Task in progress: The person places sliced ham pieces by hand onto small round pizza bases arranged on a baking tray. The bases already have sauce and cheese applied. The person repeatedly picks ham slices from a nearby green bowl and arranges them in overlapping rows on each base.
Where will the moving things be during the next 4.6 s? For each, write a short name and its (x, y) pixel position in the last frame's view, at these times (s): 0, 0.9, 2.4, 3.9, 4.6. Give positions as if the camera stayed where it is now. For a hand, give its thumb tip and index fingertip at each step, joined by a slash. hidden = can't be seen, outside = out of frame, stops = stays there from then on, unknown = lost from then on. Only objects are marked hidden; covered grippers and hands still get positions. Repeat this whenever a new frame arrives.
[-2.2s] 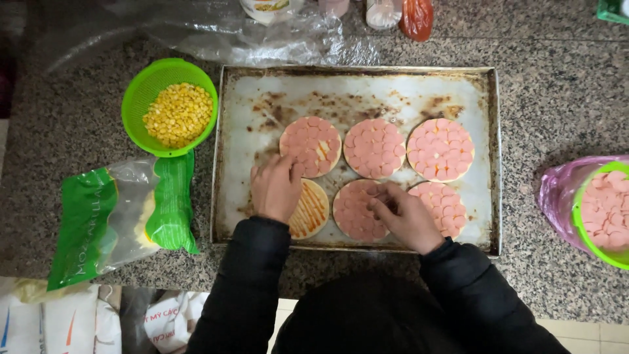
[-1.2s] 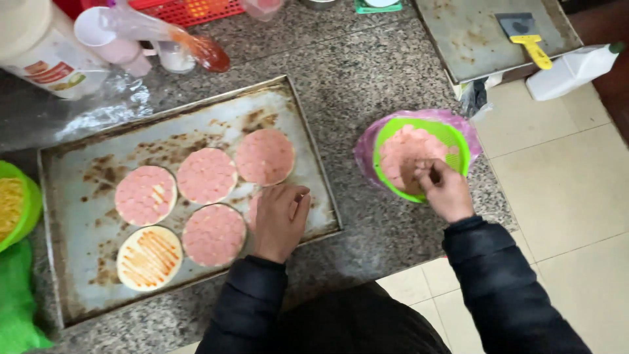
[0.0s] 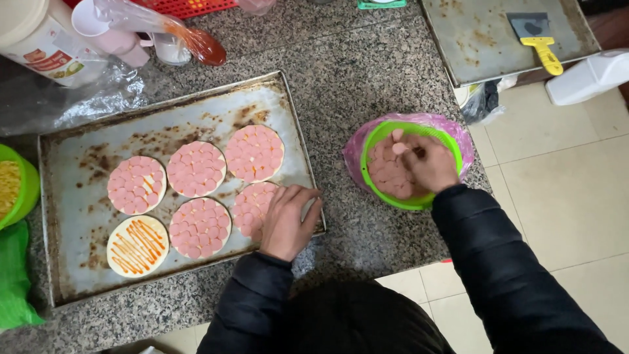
handful of pink ham slices: (402, 149) (413, 160) (164, 222) (172, 191) (187, 200)
left hand: (319, 203)/(319, 196) (319, 205)/(321, 199) (136, 218)/(142, 218) (154, 178)/(149, 184) (151, 197)/(147, 200)
right hand: (404, 153)/(406, 144) (422, 140)/(410, 152) (159, 212)/(160, 210) (168, 182)/(171, 190) (180, 184)/(188, 198)

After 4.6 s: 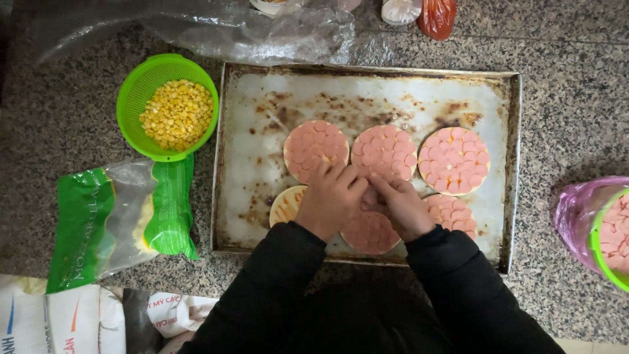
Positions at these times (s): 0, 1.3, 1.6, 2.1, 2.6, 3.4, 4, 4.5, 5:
handful of pink ham slices: (371, 193) (373, 188) (372, 188) (347, 208) (350, 214) (361, 209) (360, 209) (352, 230) (359, 245)
left hand: (363, 189)/(356, 190) (330, 163)/(319, 168) (330, 157)/(317, 168) (339, 208)/(334, 204) (332, 201)/(325, 202) (325, 174)/(318, 179) (322, 182)/(314, 187) (348, 229)/(342, 228) (355, 249)/(345, 239)
right hand: (371, 174)/(370, 189) (370, 180)/(367, 186) (369, 180)/(366, 187) (344, 201)/(343, 202) (341, 211)/(335, 206) (357, 197)/(348, 197) (366, 189)/(353, 192) (356, 217)/(347, 213) (357, 237)/(356, 237)

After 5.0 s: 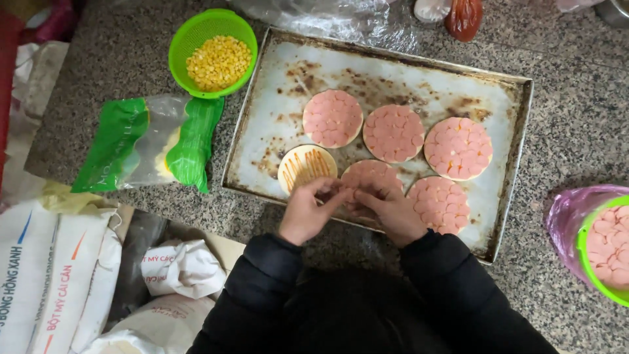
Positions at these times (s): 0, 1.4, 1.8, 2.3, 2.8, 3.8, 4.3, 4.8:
handful of pink ham slices: (356, 199) (349, 176) (350, 178) (346, 178) (340, 180) (346, 178) stops
round pink ham slice: (344, 195) hidden hidden hidden (312, 149) stops
round pink ham slice: hidden hidden (347, 174) (338, 173) (330, 174) hidden hidden hidden
left hand: (351, 194)/(344, 187) (320, 154)/(314, 157) (315, 150)/(308, 153) (320, 152)/(313, 151) (321, 165)/(319, 169) (312, 161)/(302, 166) (312, 162)/(303, 163) (329, 172)/(329, 167)
right hand: (355, 190)/(354, 191) (347, 173)/(343, 167) (342, 168)/(340, 170) (340, 172)/(338, 170) (331, 174)/(332, 173) (338, 175)/(339, 174) stops

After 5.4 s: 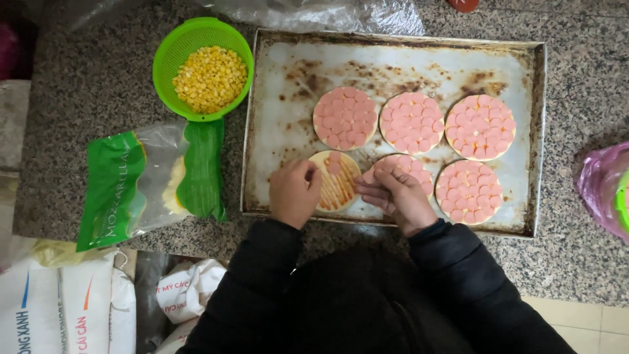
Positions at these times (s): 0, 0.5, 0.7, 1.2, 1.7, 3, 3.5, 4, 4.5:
round pink ham slice: (313, 176) hidden hidden hidden hidden (331, 182) stops
round pink ham slice: hidden hidden hidden (363, 180) (316, 190) hidden hidden (330, 197) (330, 197)
left hand: (320, 175)/(315, 174) (332, 175)/(324, 184) (333, 176)/(325, 183) (346, 178)/(338, 183) (329, 182)/(324, 182) (327, 188)/(320, 200) (325, 184)/(318, 189) (408, 238)/(409, 245) (500, 300)/(511, 251)
right hand: (375, 171)/(375, 177) (375, 172)/(372, 176) (374, 173)/(370, 177) (373, 172)/(366, 179) (366, 179)/(356, 183) (373, 183)/(364, 189) (378, 179)/(369, 183) (419, 174)/(395, 175) (505, 265)/(514, 230)

